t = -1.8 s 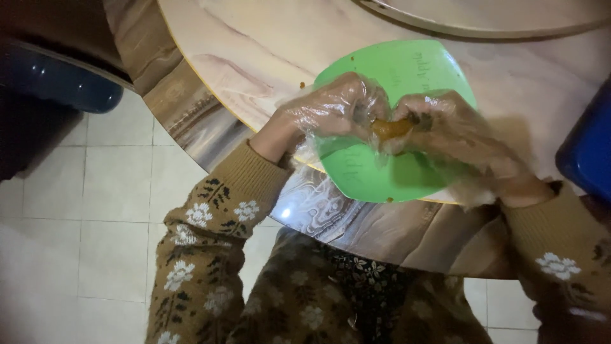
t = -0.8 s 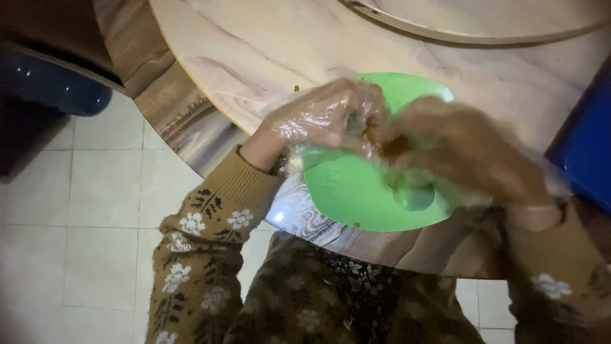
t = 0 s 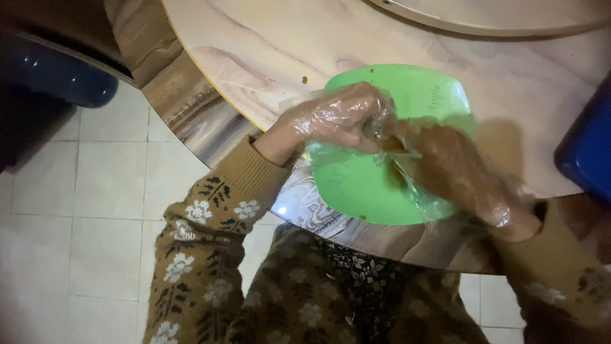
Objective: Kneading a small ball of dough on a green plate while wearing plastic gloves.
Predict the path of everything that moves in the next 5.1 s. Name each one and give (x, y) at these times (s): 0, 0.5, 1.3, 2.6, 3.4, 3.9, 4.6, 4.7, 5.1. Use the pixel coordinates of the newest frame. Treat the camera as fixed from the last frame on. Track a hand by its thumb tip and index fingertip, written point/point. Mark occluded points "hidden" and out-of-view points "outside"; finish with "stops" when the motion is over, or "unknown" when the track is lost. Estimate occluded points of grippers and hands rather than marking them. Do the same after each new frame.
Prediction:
orange-brown dough ball: (391, 145) (391, 155) (386, 145) (385, 147) (383, 150) (393, 146) (402, 141) (398, 149) (397, 162)
left hand: (387, 141)/(392, 131) (358, 149)/(378, 129) (360, 142)/(370, 129) (379, 155)/(388, 137) (376, 149)/(393, 140) (382, 145)/(396, 133) (376, 131)/(375, 128) (378, 148)/(380, 121) (387, 137)/(369, 139)
right hand: (391, 145)/(373, 154) (433, 146)/(397, 146) (386, 157)/(387, 131) (403, 154)/(395, 153) (396, 160)/(393, 146) (392, 140)/(389, 148) (437, 124)/(414, 112) (403, 171)/(400, 166) (407, 179)/(377, 134)

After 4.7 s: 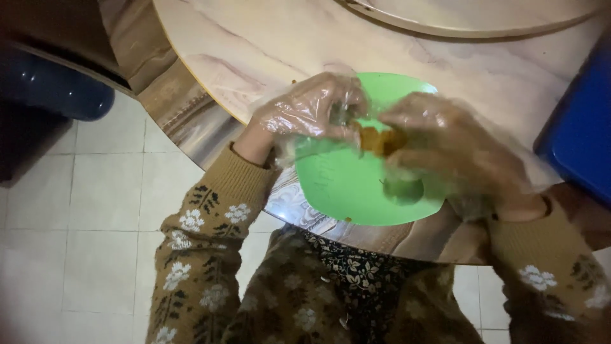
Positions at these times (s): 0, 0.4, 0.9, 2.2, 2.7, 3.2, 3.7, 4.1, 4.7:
orange-brown dough ball: (381, 141) (382, 156) (371, 140) (372, 119) (367, 124) (369, 127) (369, 128) (363, 135) (380, 140)
left hand: (363, 142)/(365, 118) (372, 132)/(355, 135) (372, 162)/(350, 143) (229, 11)/(204, 19) unknown
right hand: (385, 161)/(382, 156) (393, 173)/(363, 131) (376, 146)/(380, 117) (505, 154)/(387, 113) (399, 145)/(373, 113) (367, 127)/(365, 117) (363, 142)/(372, 133) (380, 148)/(366, 124) (385, 162)/(382, 169)

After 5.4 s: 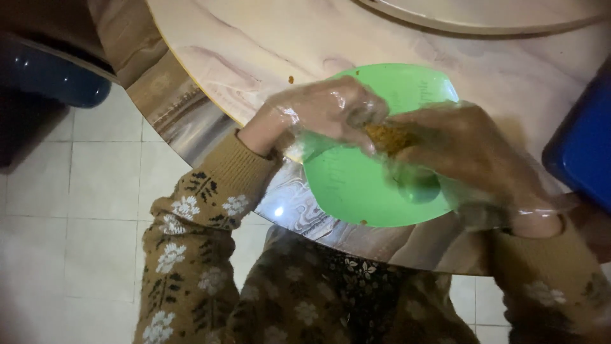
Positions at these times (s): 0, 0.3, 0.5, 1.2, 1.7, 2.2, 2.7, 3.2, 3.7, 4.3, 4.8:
orange-brown dough ball: (388, 138) (394, 135) (388, 141) (385, 144) (363, 138) (368, 140) (389, 135) (382, 137) (380, 141) (373, 141) (368, 140)
left hand: (370, 148)/(377, 129) (377, 140)/(367, 131) (374, 148)/(370, 130) (370, 144)/(377, 119) (330, 144)/(361, 79) (334, 148)/(377, 107) (376, 156)/(352, 136) (374, 145)/(362, 136) (348, 133)/(370, 116) (356, 133)/(373, 125) (349, 159)/(357, 121)
right hand: (402, 150)/(396, 131) (394, 158)/(391, 130) (383, 160)/(382, 132) (432, 203)/(395, 134) (360, 154)/(354, 127) (373, 140)/(368, 122) (389, 158)/(389, 122) (375, 150)/(381, 133) (404, 145)/(400, 147) (377, 149)/(369, 136) (373, 174)/(380, 116)

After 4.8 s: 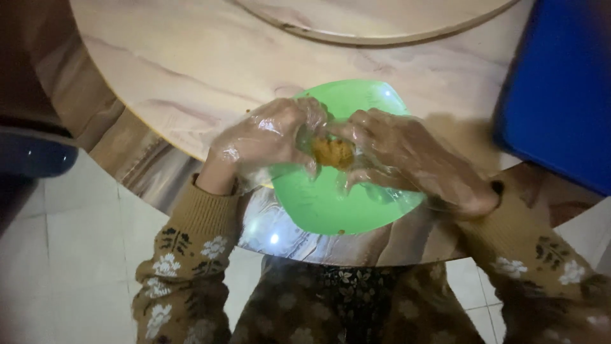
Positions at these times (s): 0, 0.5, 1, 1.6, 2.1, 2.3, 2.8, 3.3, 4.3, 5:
orange-brown dough ball: (333, 153) (326, 153) (348, 154) (346, 171) (345, 168) (344, 158) (333, 156) (336, 160) (339, 151) (338, 159)
left hand: (319, 175)/(319, 138) (336, 177)/(336, 140) (337, 144)/(333, 139) (346, 195)/(337, 181) (333, 181)/(333, 171) (332, 172)/(339, 152) (326, 182)/(325, 162) (328, 173)/(336, 156) (327, 159)/(320, 155) (320, 185)/(333, 160)
right hand: (346, 184)/(340, 129) (346, 162)/(349, 151) (349, 158)/(354, 140) (343, 169)/(351, 168) (339, 173)/(366, 173) (342, 160)/(343, 156) (451, 175)/(353, 150) (337, 162)/(328, 144) (343, 144)/(346, 152) (351, 177)/(333, 141)

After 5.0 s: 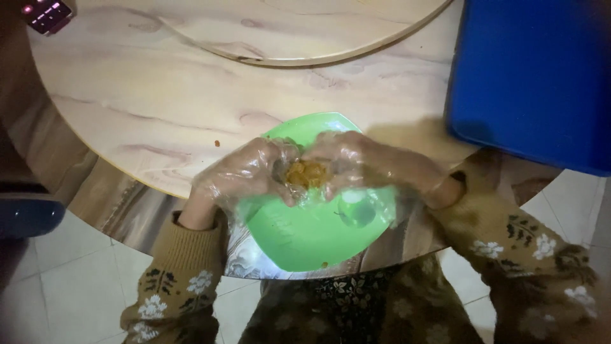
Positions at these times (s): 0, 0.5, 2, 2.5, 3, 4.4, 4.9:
orange-brown dough ball: (307, 174) (306, 174) (288, 193) (285, 194) hidden hidden hidden
green plastic plate: (315, 192) (315, 192) (315, 192) (315, 197) (315, 201) (300, 190) (304, 186)
left hand: (294, 201)/(303, 175) (307, 191)/(310, 170) (268, 171)/(279, 154) (269, 161)/(268, 141) (267, 154)/(272, 144) (259, 131)/(261, 126) (258, 129)/(258, 123)
right hand: (322, 189)/(299, 158) (310, 171)/(302, 168) (320, 178)/(294, 176) (288, 211)/(278, 176) (285, 206)/(287, 194) (274, 213)/(285, 196) (291, 176)/(297, 177)

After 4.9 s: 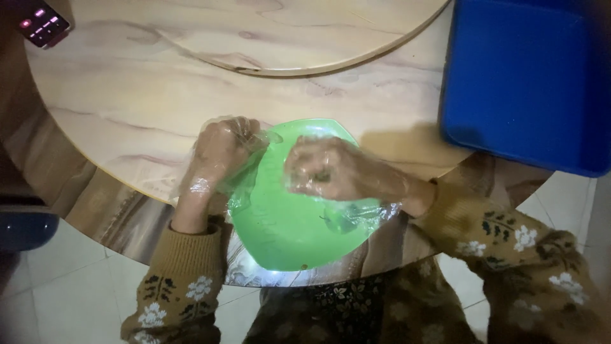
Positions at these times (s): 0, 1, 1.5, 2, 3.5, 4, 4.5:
right hand: (290, 184)/(296, 185) (283, 190)/(311, 191) (285, 201)/(294, 190) (273, 204)/(281, 191) (275, 218)/(271, 201) (273, 207)/(297, 202) (276, 233)/(271, 193)

